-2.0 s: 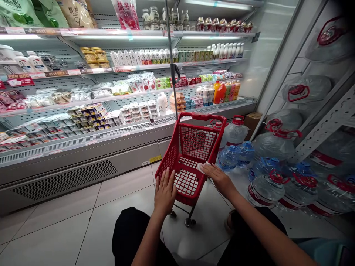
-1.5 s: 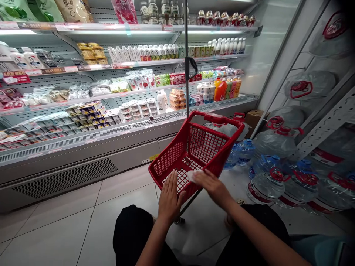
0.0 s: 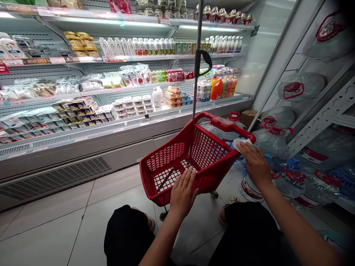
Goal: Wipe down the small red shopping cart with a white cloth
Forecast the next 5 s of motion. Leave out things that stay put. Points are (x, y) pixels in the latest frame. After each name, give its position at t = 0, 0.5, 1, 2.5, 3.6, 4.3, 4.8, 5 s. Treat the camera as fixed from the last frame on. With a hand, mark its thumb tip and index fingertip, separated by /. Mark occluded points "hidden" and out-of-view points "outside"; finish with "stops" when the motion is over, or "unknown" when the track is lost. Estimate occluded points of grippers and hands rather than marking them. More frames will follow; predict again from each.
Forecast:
small red shopping cart: (190, 159) (188, 158) (188, 158) (187, 154) (184, 154) (187, 153) (189, 155) (191, 157)
white cloth: (241, 144) (220, 149) (206, 157) (184, 179) (206, 178) (213, 182) (210, 174) (220, 176)
left hand: (196, 187)/(197, 171) (199, 184)/(197, 167) (198, 184)/(196, 167) (181, 196)/(177, 174) (175, 186)/(177, 171) (189, 178)/(189, 162) (196, 177)/(197, 161) (175, 160)/(175, 149)
right hand: (251, 157)/(241, 143) (230, 160)/(217, 150) (215, 167)/(203, 159) (195, 189)/(182, 182) (215, 190)/(205, 178) (219, 199)/(212, 185) (213, 187)/(205, 173) (224, 191)/(216, 177)

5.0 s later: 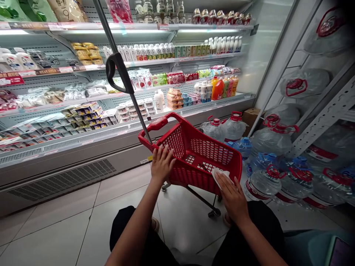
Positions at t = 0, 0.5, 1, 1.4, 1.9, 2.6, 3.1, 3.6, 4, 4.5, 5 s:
small red shopping cart: (191, 157) (199, 157) (201, 158) (198, 159) (199, 159) (197, 154) (192, 152) (188, 151) (191, 152) (189, 153) (188, 155)
white cloth: (220, 175) (199, 164) (170, 155) (213, 169) (189, 166) (200, 163) (227, 175) (204, 180) (224, 173) (199, 189) (201, 187)
left hand: (176, 160)/(176, 149) (184, 165)/(187, 155) (182, 168)/(181, 153) (185, 171)/(189, 159) (184, 171)/(186, 157) (196, 173)/(198, 158) (189, 168)/(189, 154) (191, 169)/(186, 156) (191, 172)/(187, 161) (192, 177)/(186, 163) (189, 180)/(185, 166)
right hand: (225, 189)/(217, 176) (202, 177)/(195, 164) (176, 171)/(169, 159) (222, 181)/(212, 168) (193, 175)/(185, 164) (205, 173)/(197, 161) (232, 184)/(226, 171) (214, 195)/(202, 182) (233, 183)/(221, 173) (206, 201)/(191, 192) (208, 199)/(196, 189)

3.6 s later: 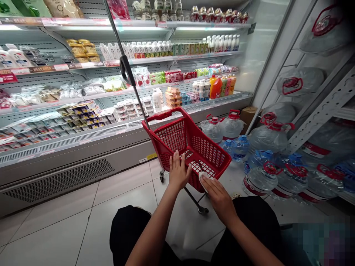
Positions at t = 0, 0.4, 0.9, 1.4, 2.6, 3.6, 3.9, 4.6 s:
small red shopping cart: (187, 149) (190, 150) (189, 151) (187, 153) (185, 152) (185, 155) stops
white cloth: (204, 177) (223, 170) (199, 186) (200, 184) (195, 163) (191, 165) (193, 164) (204, 154)
left hand: (190, 166)/(185, 154) (190, 170)/(187, 159) (192, 175)/(186, 161) (188, 178)/(185, 164) (179, 181)/(176, 166) (174, 179)/(169, 164) (181, 181)/(177, 166) (187, 176)/(183, 161)
right hand: (214, 191)/(202, 179) (231, 180)/(220, 169) (205, 198)/(190, 189) (207, 196)/(196, 186) (200, 171)/(190, 165) (196, 177)/(187, 168) (202, 175)/(190, 168) (210, 164)/(200, 156)

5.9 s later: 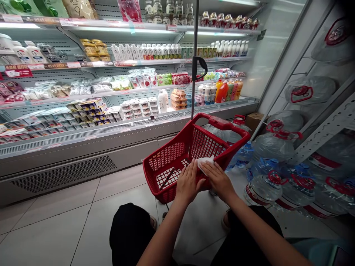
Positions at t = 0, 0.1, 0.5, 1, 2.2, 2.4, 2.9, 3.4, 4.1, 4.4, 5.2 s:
white cloth: (205, 163) (207, 161) (235, 140) (199, 164) (200, 175) (202, 174) (205, 185) (210, 188) (227, 173) (208, 169) (201, 182)
left hand: (204, 179)/(198, 161) (204, 179)/(197, 161) (199, 181)/(192, 163) (179, 178)/(177, 164) (179, 181)/(179, 164) (185, 180)/(182, 161) (202, 196)/(205, 175) (199, 182)/(196, 163) (172, 166)/(174, 153) (183, 172)/(179, 158) (200, 179)/(200, 171)
right hand: (211, 174)/(202, 164) (214, 174)/(204, 165) (235, 151)/(229, 140) (207, 175)/(197, 167) (206, 179)/(198, 170) (208, 182)/(201, 171) (205, 197)/(197, 185) (216, 201)/(211, 186) (230, 183)/(227, 170) (210, 179)/(205, 166) (200, 169)/(205, 178)

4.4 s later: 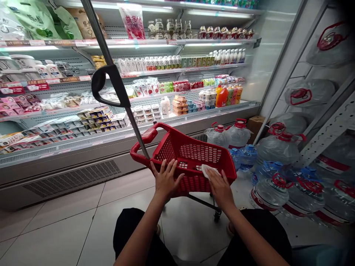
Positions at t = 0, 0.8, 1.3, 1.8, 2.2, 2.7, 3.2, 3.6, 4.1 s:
small red shopping cart: (186, 163) (187, 164) (188, 164) (188, 164) (188, 164) (189, 164) (182, 160) (177, 162) (177, 162)
white cloth: (208, 171) (200, 182) (198, 174) (210, 167) (216, 165) (204, 180) (183, 175) (172, 176) (172, 176)
left hand: (184, 174)/(180, 161) (200, 180)/(200, 173) (188, 166)/(191, 169) (186, 166)/(189, 160) (186, 155)/(194, 154) (192, 177)/(201, 172) (176, 174)/(175, 157) (180, 192)/(166, 165) (179, 193)/(166, 165)
right hand: (211, 181)/(206, 168) (200, 171)/(205, 180) (207, 177)/(204, 177) (227, 167)/(220, 168) (232, 166)/(229, 158) (220, 196)/(213, 192) (209, 194)/(211, 176) (190, 189)/(201, 160) (191, 189)/(201, 160)

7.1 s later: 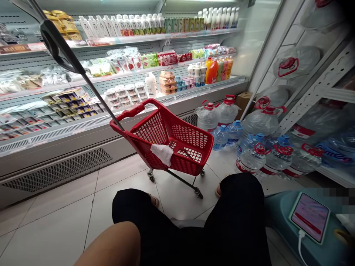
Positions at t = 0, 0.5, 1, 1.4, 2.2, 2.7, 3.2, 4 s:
small red shopping cart: (165, 138) (165, 138) (165, 138) (166, 141) (168, 144) (164, 145) stops
white cloth: (162, 154) (162, 154) (162, 154) (155, 157) (177, 161) (184, 151) (185, 150) (179, 156)

